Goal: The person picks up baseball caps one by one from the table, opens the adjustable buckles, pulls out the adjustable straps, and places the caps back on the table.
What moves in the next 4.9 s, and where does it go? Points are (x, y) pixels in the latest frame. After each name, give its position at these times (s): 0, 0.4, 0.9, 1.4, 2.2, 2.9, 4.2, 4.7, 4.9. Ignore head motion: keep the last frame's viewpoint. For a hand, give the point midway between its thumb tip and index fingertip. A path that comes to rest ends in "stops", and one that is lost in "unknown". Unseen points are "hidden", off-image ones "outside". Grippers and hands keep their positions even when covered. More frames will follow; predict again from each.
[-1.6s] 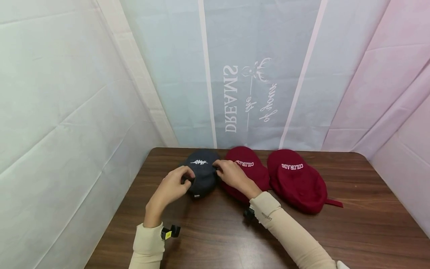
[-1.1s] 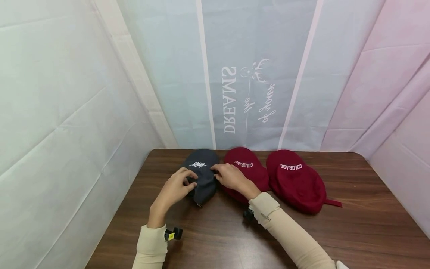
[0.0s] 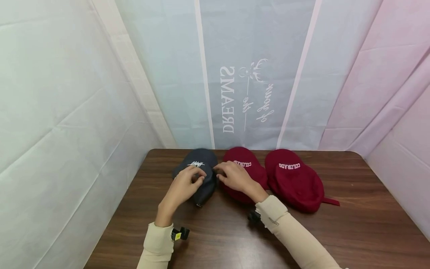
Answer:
left hand: (207, 179) (217, 179) (229, 181) (238, 184) (244, 189) (243, 189) (235, 176) (235, 182) (237, 183)
right hand: (219, 174) (224, 174) (237, 176) (253, 176) (267, 186) (263, 188) (260, 172) (261, 164) (261, 163)

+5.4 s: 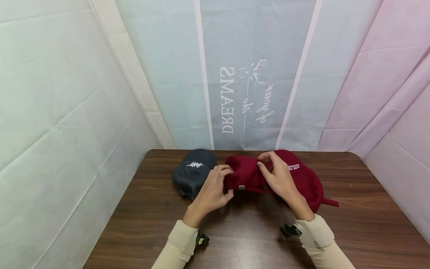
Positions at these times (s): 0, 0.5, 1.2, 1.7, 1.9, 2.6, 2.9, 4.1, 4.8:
maroon Colorado baseball cap: (245, 174) (243, 173) (242, 167) (243, 164) (244, 163) (246, 193) (245, 195) (246, 206) (246, 208)
left hand: (234, 181) (234, 183) (234, 176) (235, 172) (236, 171) (238, 172) (238, 172) (250, 173) (244, 174)
right hand: (263, 162) (265, 169) (257, 177) (255, 175) (258, 174) (260, 171) (259, 171) (254, 173) (248, 176)

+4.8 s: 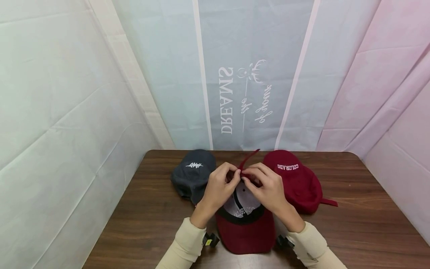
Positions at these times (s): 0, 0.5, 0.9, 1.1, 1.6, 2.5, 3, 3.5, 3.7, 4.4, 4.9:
left hand: (242, 174) (243, 175) (243, 175) (243, 175) (240, 174) (241, 180) (240, 177) (241, 177) (241, 177) (240, 178) (232, 177)
right hand: (246, 176) (247, 178) (247, 179) (247, 178) (249, 178) (250, 176) (248, 176) (248, 177) (248, 177) (248, 176) (256, 173)

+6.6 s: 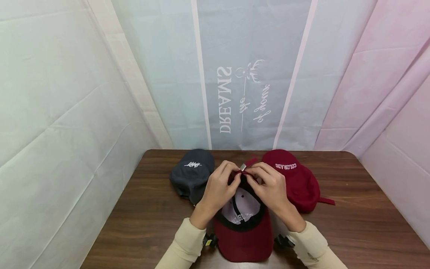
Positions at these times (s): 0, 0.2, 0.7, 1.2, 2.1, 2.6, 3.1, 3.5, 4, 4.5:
left hand: (243, 173) (244, 175) (242, 176) (239, 176) (236, 176) (236, 176) (237, 176) (236, 175) (228, 173) (229, 172)
right hand: (249, 174) (249, 175) (249, 174) (249, 174) (253, 175) (254, 174) (255, 175) (255, 174) (261, 171) (262, 169)

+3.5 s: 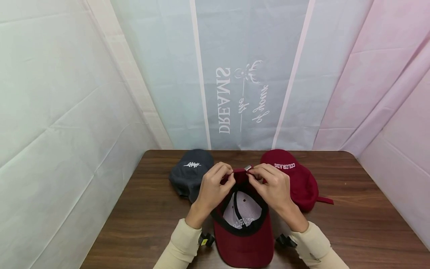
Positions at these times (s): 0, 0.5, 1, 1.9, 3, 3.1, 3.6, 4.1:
maroon Colorado baseball cap: (242, 217) (242, 216) (244, 214) (245, 214) (244, 215) (244, 216) (239, 216) (236, 211)
left hand: (235, 175) (227, 172) (228, 172) (233, 179) (241, 178) (241, 178) (234, 174) (227, 168)
right hand: (254, 174) (259, 170) (260, 169) (260, 168) (254, 173) (254, 173) (252, 175) (250, 178)

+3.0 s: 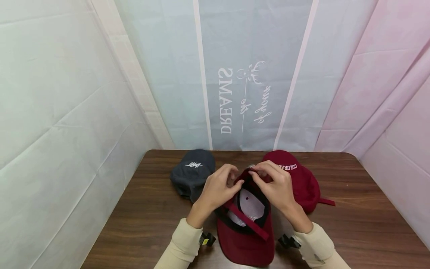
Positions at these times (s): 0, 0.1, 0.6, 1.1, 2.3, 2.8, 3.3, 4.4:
maroon Colorado baseball cap: (245, 216) (245, 217) (241, 217) (238, 212) (227, 200) (230, 197) (231, 191) (232, 173)
left hand: (243, 178) (243, 179) (236, 174) (229, 169) (211, 160) stops
right hand: (256, 174) (256, 174) (254, 175) (252, 179) (250, 190) (254, 186) (257, 180) (259, 167)

